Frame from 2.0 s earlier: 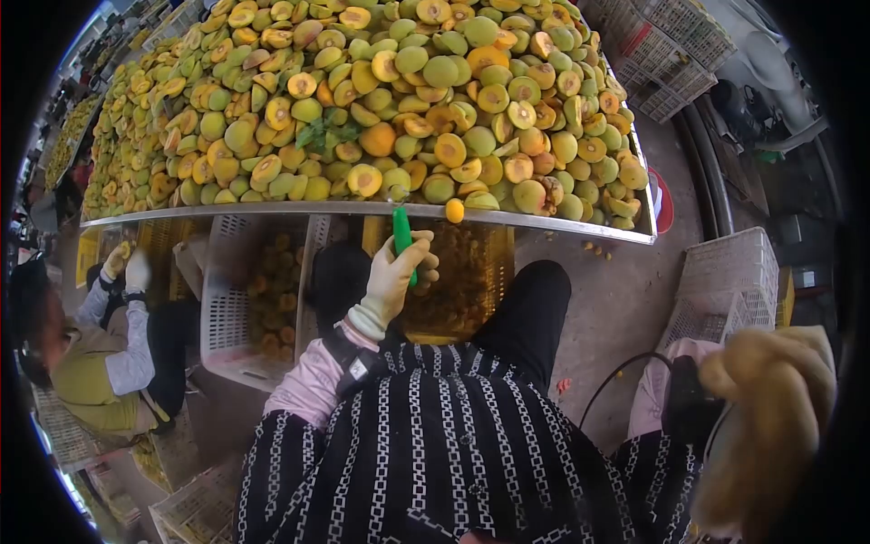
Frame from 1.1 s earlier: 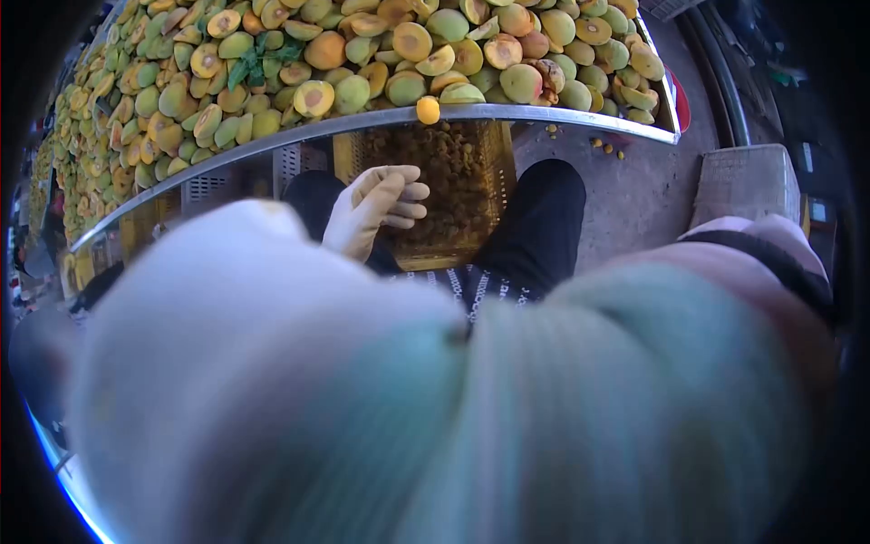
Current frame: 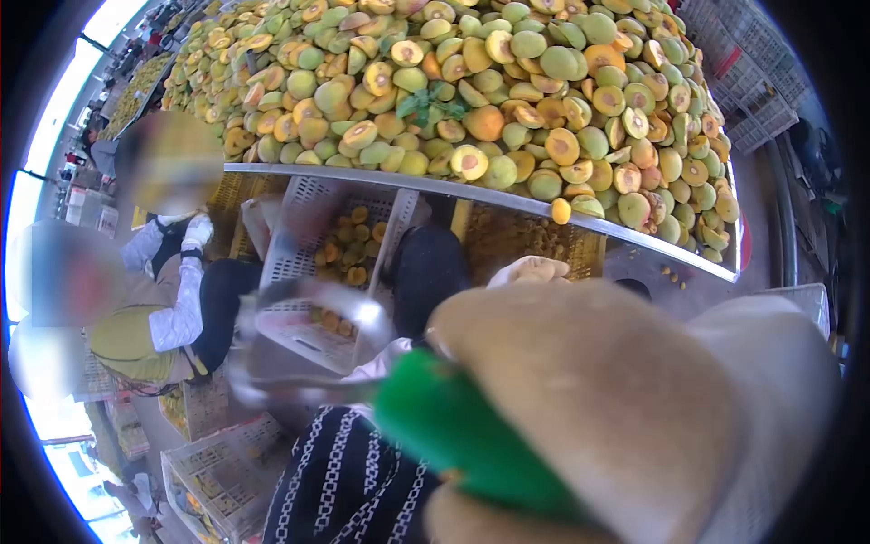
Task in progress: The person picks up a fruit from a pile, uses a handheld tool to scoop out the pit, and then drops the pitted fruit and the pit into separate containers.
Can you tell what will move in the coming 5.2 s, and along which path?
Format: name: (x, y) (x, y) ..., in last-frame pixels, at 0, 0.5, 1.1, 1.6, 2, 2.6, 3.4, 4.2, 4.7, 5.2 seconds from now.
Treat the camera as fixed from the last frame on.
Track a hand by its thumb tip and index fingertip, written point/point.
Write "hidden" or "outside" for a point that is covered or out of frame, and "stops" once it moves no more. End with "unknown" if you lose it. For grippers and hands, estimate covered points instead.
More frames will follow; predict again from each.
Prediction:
green-handled pitting tool: (428, 415) (449, 458) (452, 292) (360, 281) (365, 309) (373, 347) outside (550, 243) (606, 262) hidden
yellow-green peach half: (469, 162) (469, 162) (469, 162) (469, 162) (469, 162) (469, 162) (470, 170) (440, 165) (518, 241) (500, 240)
left hand: (546, 263)/(561, 270) (523, 249)/(537, 254) (502, 236)/(516, 239) (491, 247)/(508, 240) (497, 239)/(523, 243) (498, 226)/(512, 224) (479, 178)/(467, 155) (420, 163)/(440, 146) (491, 208)/(539, 214) (478, 215)/(516, 212)
right hand: (531, 431)/(504, 387) (542, 438)/(535, 393) (492, 301)/(454, 244) (388, 319)/(381, 269) (421, 494)/(391, 430) (442, 383)/(422, 332) outside (546, 271)/(545, 230) (597, 276)/(594, 245) unknown

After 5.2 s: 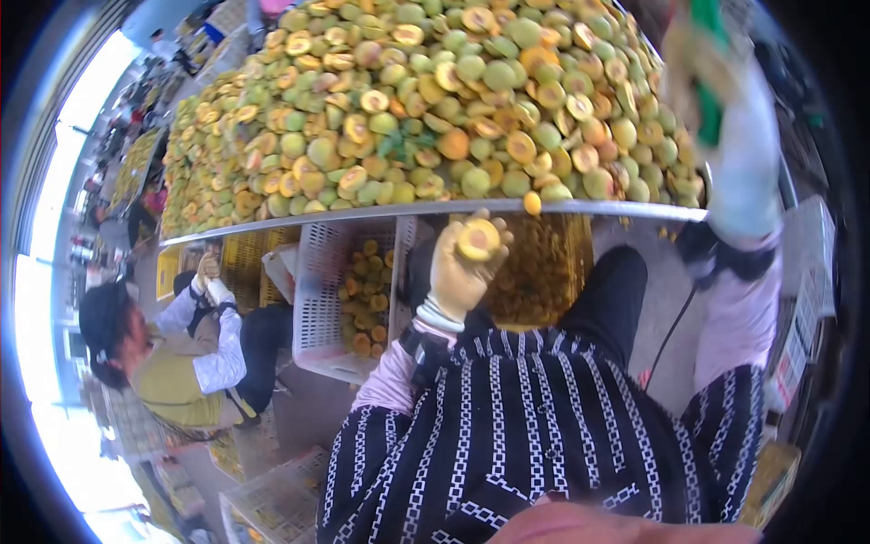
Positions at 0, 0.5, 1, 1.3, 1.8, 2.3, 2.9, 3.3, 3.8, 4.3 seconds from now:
green-handled pitting tool: (707, 41) (601, 144) (534, 205) (527, 220) (539, 218) (615, 234) (621, 253) (623, 252) (618, 248) (536, 244)
yellow-green peach half: (477, 239) (481, 240) (479, 220) (491, 223) (509, 213) (587, 232) (596, 252) (597, 251) (590, 246) (507, 244)
left hand: (455, 223)/(485, 213) (457, 224)/(485, 215) (452, 215)/(482, 200) (457, 220)/(492, 201) (460, 217)/(489, 204) (222, 248)/(218, 233) (232, 245)/(228, 232) (227, 246)/(222, 233) (183, 274)/(179, 260) (286, 344)/(279, 323)

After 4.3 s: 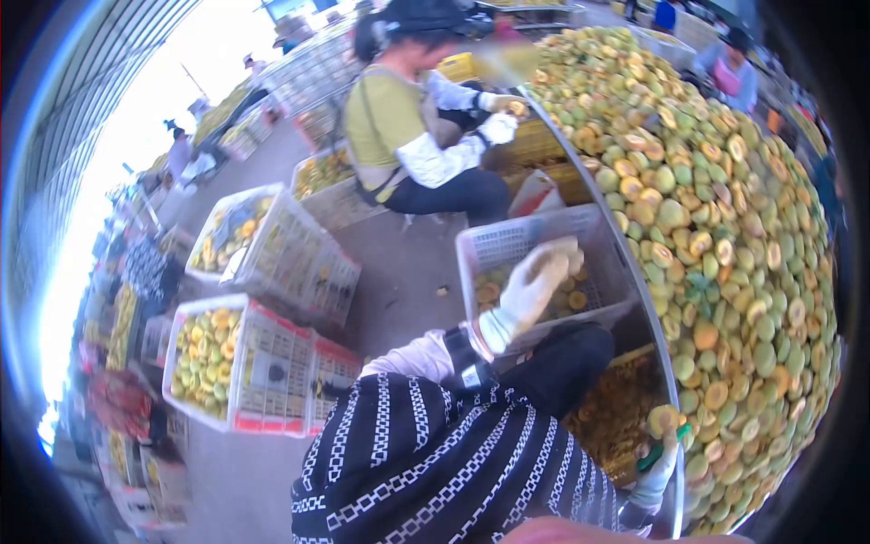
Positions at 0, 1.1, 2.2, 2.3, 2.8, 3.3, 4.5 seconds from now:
green-handled pitting tool: (666, 443) (640, 426) (671, 421) (683, 442) (683, 450) (666, 432) (665, 439)
yellow-green peach half: (663, 422) (629, 405) (652, 408) (666, 434) (678, 407) (673, 410) (652, 424)
left hand: (558, 264)/(568, 248) (494, 289)/(509, 278) (661, 425)/(673, 418) (673, 438)/(681, 439) (686, 384)/(698, 399) (673, 400)/(689, 388) (666, 400)/(675, 425)
right hand: (674, 427)/(667, 416) (639, 407)/(631, 399) (662, 420)/(670, 408) (676, 440)/(688, 432) (672, 455)/(688, 442) (661, 434)/(665, 422) (656, 445)/(669, 429)

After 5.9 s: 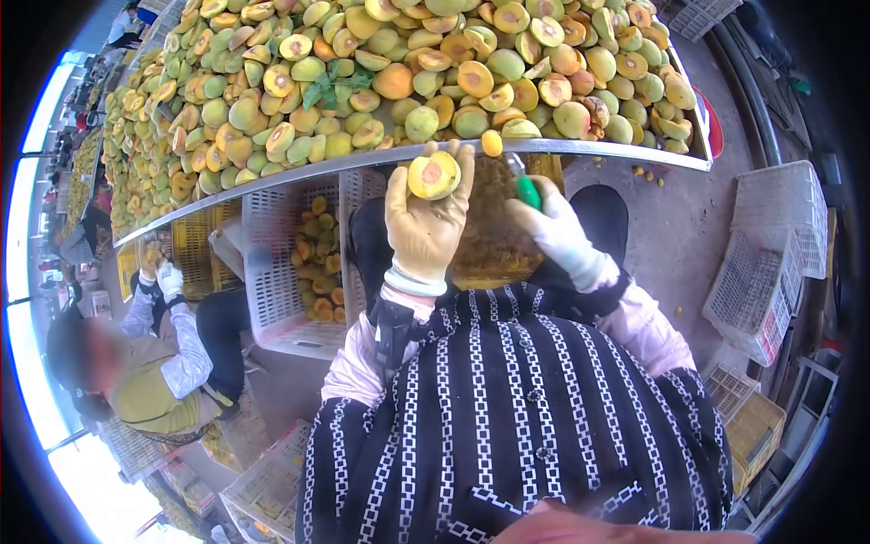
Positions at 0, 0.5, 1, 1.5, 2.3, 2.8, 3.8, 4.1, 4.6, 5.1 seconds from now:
green-handled pitting tool: (526, 189) (496, 216) (487, 226) (474, 238) (485, 185) (513, 224) (469, 225) (463, 207) (478, 207) (480, 230)
yellow-green peach half: (434, 175) (446, 202) (456, 215) (446, 223) (460, 207) (464, 204) (444, 204) (428, 187) (454, 202) (458, 211)
left hand: (402, 167)/(430, 147) (409, 186)/(449, 159) (412, 192)/(453, 169) (408, 190)/(451, 184) (428, 178)/(477, 168) (424, 185)/(461, 162) (411, 175)/(445, 176) (387, 166)/(431, 157) (417, 173)/(459, 170) (429, 164)/(467, 187)
right hand: (507, 209)/(509, 192) (506, 237)/(501, 186) (497, 245)/(498, 210) (482, 262)/(489, 236) (479, 205)/(473, 160) (512, 239)/(518, 202) (474, 247)/(482, 228) (463, 229)/(474, 211) (491, 223)/(497, 204) (482, 252)/(483, 223)

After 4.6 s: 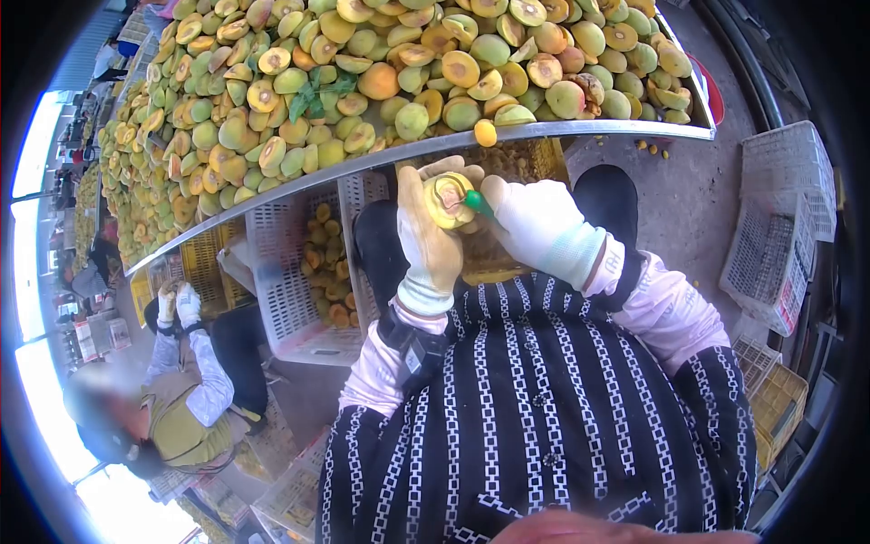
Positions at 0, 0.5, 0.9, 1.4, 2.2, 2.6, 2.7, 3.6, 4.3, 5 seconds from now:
green-handled pitting tool: (476, 201) (480, 225) (475, 217) (478, 213) (455, 230) (459, 231) (462, 234) (459, 225) (494, 200) (497, 206)
yellow-green peach half: (449, 200) (453, 209) (443, 204) (445, 205) (423, 209) (434, 209) (433, 211) (427, 191) (426, 204) hidden
left hand: (407, 175)/(451, 166) (417, 164)/(462, 183) (432, 172)/(459, 182) (416, 185)/(442, 166) (400, 182)/(429, 177) (399, 172)/(440, 178) (398, 173)/(442, 179) (401, 172)/(440, 162) (389, 194)/(426, 178) (303, 194)/(281, 184)
right hand: (491, 216)/(495, 197) (485, 247)/(483, 217) (473, 252)/(470, 240) (474, 243)/(491, 216) (459, 275)/(467, 271) (464, 271)/(477, 273) (466, 275)/(482, 279) (460, 262)/(463, 259) (488, 217)/(499, 195) (495, 223)/(499, 205)

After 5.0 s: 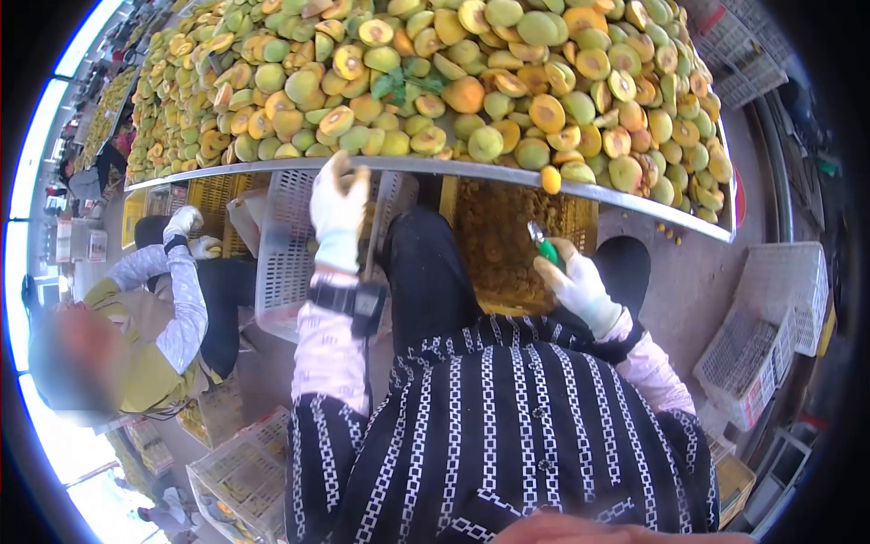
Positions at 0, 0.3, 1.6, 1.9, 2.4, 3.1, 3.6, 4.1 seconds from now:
green-handled pitting tool: (545, 249) (565, 250) (532, 251) (510, 248) (495, 263) (525, 282) (497, 274) (486, 270)
orange-yellow peach half: (336, 122) (318, 125) (444, 221) (432, 227) (448, 242) (479, 260) (469, 241) (459, 239)
left hand: (364, 174)/(342, 156) (356, 114)/(318, 100) (403, 206)/(446, 190) (395, 209)/(439, 194) (408, 216)/(452, 199) (450, 220)/(495, 230) (447, 221)/(472, 209) (436, 217)/(463, 213)
right hand: (541, 263)/(545, 249) (556, 264)/(563, 250) (529, 278)/(526, 227) (511, 276)/(502, 221) (496, 283)/(483, 239) (522, 312)/(497, 263) (496, 296)/(485, 247) (487, 297)/(476, 250)

